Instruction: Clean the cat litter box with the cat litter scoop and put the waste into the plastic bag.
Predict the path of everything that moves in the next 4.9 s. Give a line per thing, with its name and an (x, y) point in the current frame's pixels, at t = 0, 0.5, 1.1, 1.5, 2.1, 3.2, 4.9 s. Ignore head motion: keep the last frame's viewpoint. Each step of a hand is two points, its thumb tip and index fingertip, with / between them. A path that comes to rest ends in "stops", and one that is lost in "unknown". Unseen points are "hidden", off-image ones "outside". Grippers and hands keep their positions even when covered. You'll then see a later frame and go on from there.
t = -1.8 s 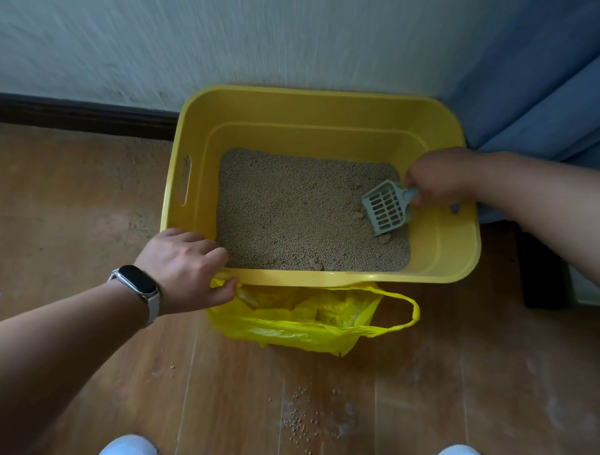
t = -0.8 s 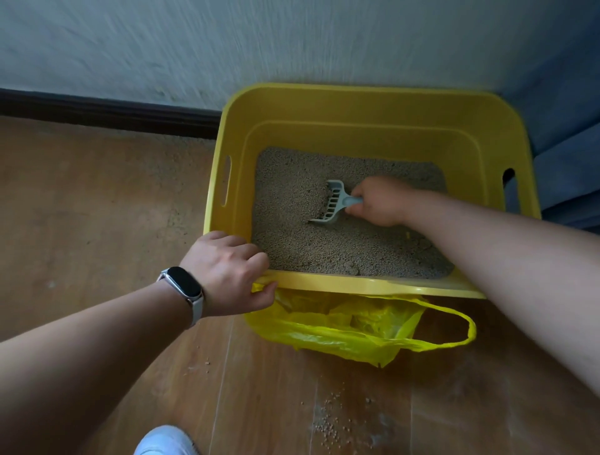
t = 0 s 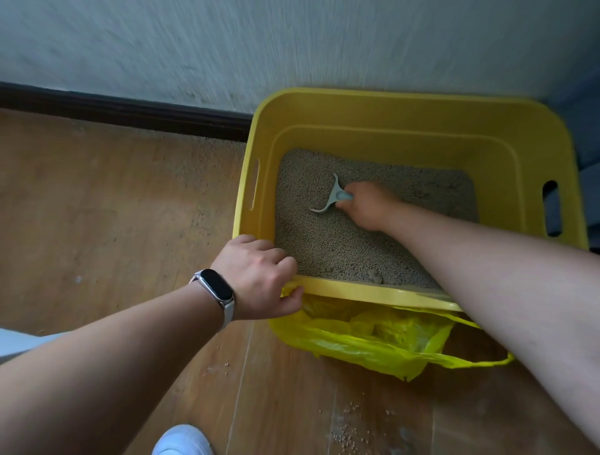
light blue litter scoop: (334, 194) (325, 179) (427, 194) (433, 199) (423, 206) (387, 304) (470, 201)
right hand: (337, 201)/(348, 207) (348, 197)/(358, 208) (461, 217)/(466, 228) (466, 223)/(472, 233) (452, 231)/(466, 245) (432, 311)/(431, 292) (504, 197)/(522, 194)

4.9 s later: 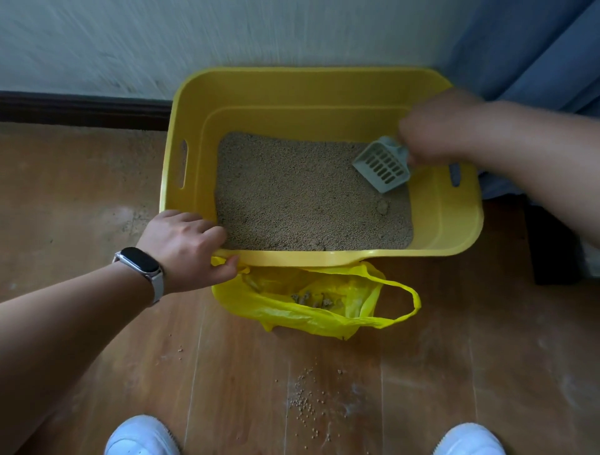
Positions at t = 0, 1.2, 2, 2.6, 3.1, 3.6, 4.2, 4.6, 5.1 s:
light blue litter scoop: (385, 162) (393, 183) (383, 210) (352, 225) (316, 230) (281, 227) (266, 218) (326, 189) (353, 160)
right hand: (411, 154)/(425, 151) (415, 171)/(432, 155) (401, 203)/(403, 197) (366, 230)/(386, 232) (323, 237)/(341, 238) (283, 237)/(303, 242) (279, 229)/(299, 233) (350, 206)/(376, 214) (369, 181)/(390, 198)

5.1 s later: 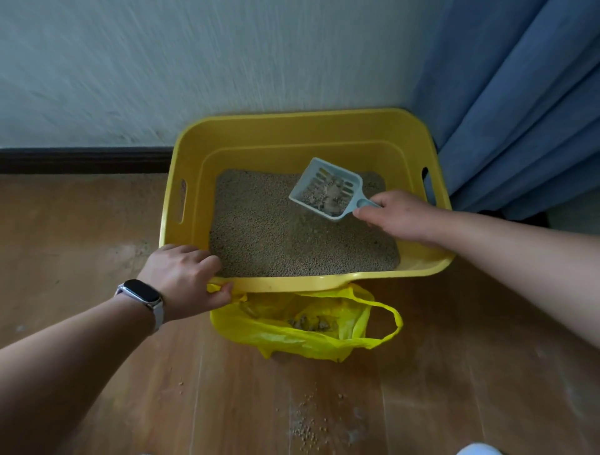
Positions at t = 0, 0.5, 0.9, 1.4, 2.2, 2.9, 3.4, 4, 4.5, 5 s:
light blue litter scoop: (335, 191) (325, 191) (317, 207) (316, 227) (303, 292) (296, 296) (349, 212) (377, 221) (350, 198) (307, 191)
right hand: (350, 209)/(371, 223) (343, 210)/(362, 225) (334, 226)/(356, 238) (338, 243)/(358, 252) (332, 290)/(341, 276) (332, 289)/(341, 291) (370, 218)/(382, 220) (401, 219)/(408, 222) (363, 196)/(379, 197) (317, 193)/(330, 195)

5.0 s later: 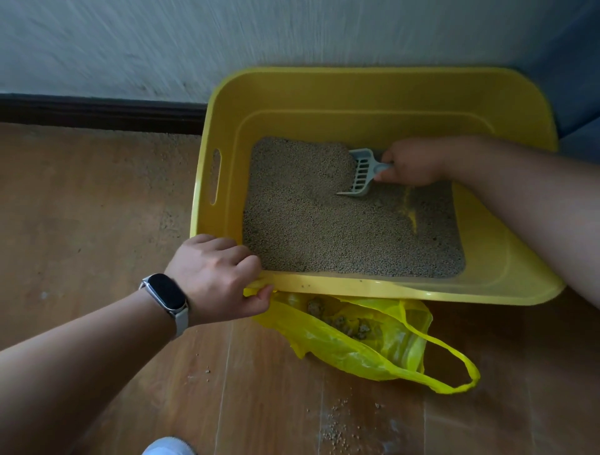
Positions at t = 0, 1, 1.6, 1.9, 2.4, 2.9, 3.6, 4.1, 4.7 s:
light blue litter scoop: (362, 172) (306, 172) (308, 156) (376, 154) (460, 116) (472, 141) (455, 155) (417, 211) (370, 302)
right hand: (375, 175)/(391, 178) (308, 181)/(327, 191) (332, 173)/(350, 183) (404, 175)/(420, 189) (491, 143)/(505, 167) (511, 172)/(533, 196) (487, 186)/(513, 208) (461, 233)/(472, 236) (416, 307)/(419, 287)

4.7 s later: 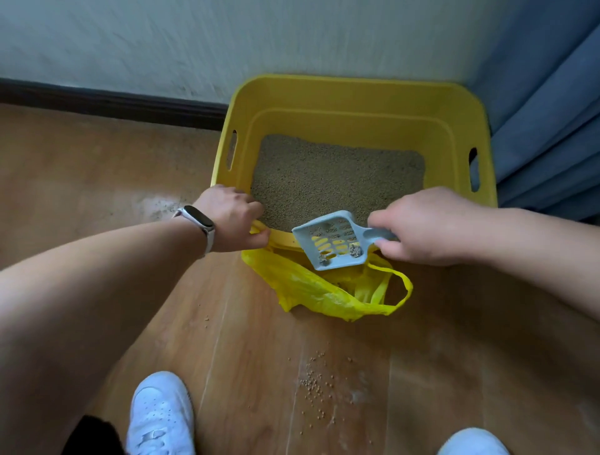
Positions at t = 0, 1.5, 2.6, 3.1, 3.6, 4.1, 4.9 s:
light blue litter scoop: (337, 240) (441, 184) (349, 192) (304, 193) (300, 193) (309, 160) (426, 124)
yellow plastic bag: (323, 285) (325, 283) (328, 278) (331, 275) (331, 277) (326, 278) (323, 280)
right hand: (370, 241)/(375, 231) (462, 180)/(480, 176) (359, 192)/(374, 200) (308, 197)/(325, 203) (304, 197)/(316, 200) (327, 175)/(338, 183) (454, 144)/(464, 158)

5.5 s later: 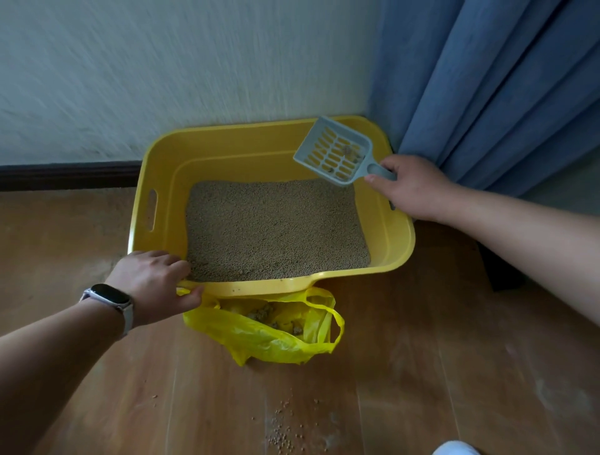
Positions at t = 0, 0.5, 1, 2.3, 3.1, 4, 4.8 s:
light blue litter scoop: (341, 154) (343, 158) (311, 202) (264, 288) (277, 231) (252, 251) (255, 256)
yellow plastic bag: (266, 327) (266, 326) (268, 328) (269, 329) (268, 328) (263, 331) (251, 332)
left hand: (203, 285)/(172, 285) (202, 284)/(172, 285) (201, 285)/(172, 284) (201, 285)/(171, 286) (201, 284)/(170, 285) (202, 288)/(179, 284) (158, 349)/(161, 348)
right hand: (363, 175)/(377, 189) (363, 178)/(378, 193) (340, 211)/(353, 215) (321, 274)/(319, 279) (295, 238)/(310, 250) (261, 251)/(284, 255) (349, 294)/(355, 296)

